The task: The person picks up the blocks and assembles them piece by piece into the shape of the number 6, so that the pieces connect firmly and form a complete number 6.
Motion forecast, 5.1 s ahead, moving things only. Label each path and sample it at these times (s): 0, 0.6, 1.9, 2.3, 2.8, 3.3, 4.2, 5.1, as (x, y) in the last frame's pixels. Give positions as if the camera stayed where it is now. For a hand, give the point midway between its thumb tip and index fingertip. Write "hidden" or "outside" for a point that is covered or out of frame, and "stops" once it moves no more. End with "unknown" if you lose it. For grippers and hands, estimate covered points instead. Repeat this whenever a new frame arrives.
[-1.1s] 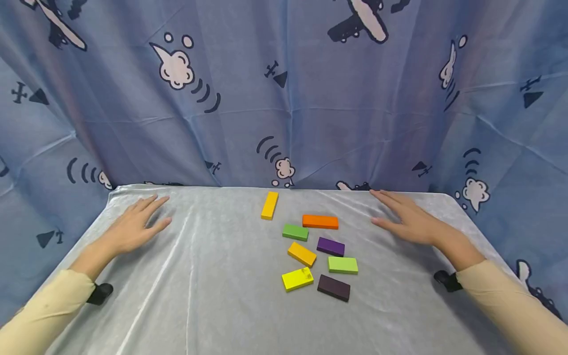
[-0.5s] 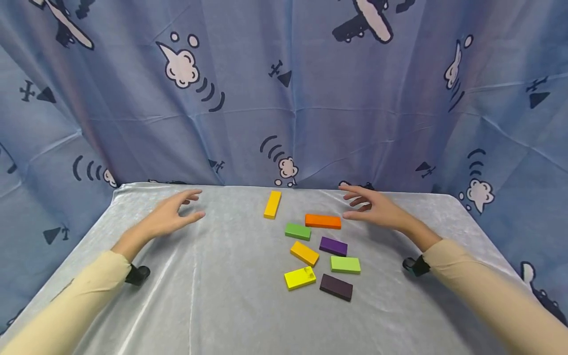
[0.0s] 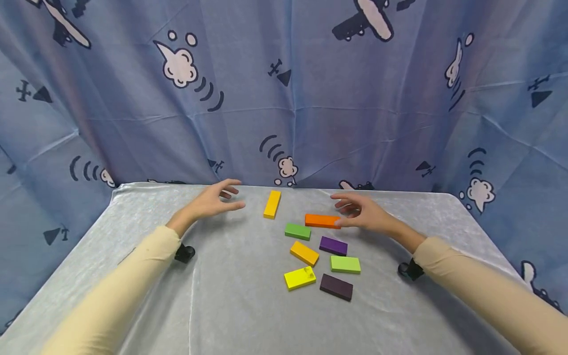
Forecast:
orange rectangular block: (323, 221) (323, 221) (322, 220) (318, 216) (308, 217) (295, 219) (275, 226) (263, 233)
left hand: (253, 194) (277, 198) (284, 203) stops
right hand: (343, 209) (332, 216) (331, 220) (328, 216) (317, 217) (305, 219) (285, 226) (272, 231)

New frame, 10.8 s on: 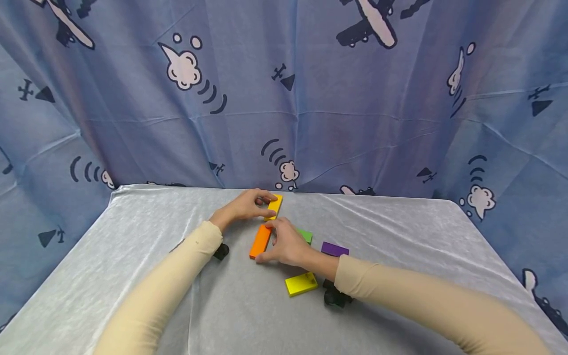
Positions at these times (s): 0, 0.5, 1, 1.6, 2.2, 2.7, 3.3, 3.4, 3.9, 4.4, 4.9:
right hand: (269, 241) (270, 241) (273, 239) (273, 239) (272, 237) (272, 240) (272, 239) (271, 239) (273, 238) (299, 220) (318, 226)

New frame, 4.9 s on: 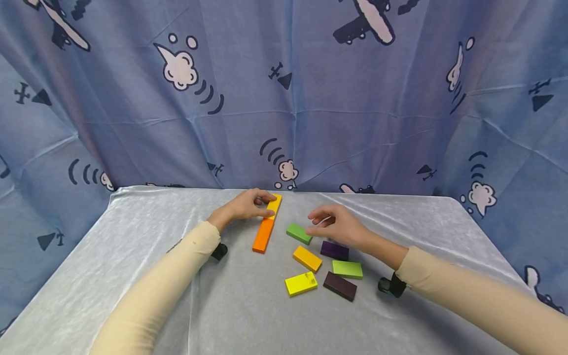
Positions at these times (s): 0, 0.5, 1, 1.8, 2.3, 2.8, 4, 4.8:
amber yellow rectangular block: (307, 259) (307, 259) (307, 259) (307, 257) (308, 257) (302, 253) (284, 255) (279, 256)
right hand: (317, 225) (323, 243) (321, 257) (317, 260) (317, 260) (312, 254) (294, 255) (288, 256)

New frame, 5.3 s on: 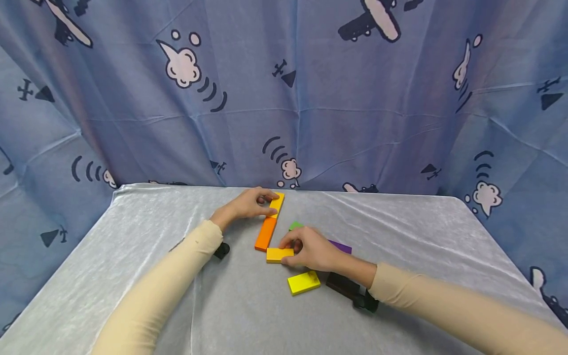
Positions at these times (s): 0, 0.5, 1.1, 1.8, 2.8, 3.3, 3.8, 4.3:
right hand: (289, 255) (289, 255) (310, 244) (326, 261) (322, 278) (316, 280) (318, 282) (322, 278)

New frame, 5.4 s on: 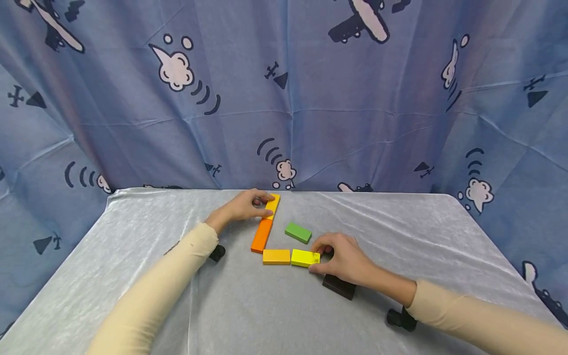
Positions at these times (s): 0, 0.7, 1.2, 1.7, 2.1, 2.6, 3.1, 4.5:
right hand: (320, 263) (318, 263) (318, 263) (320, 256) (335, 248) (348, 255) (358, 270) (359, 291)

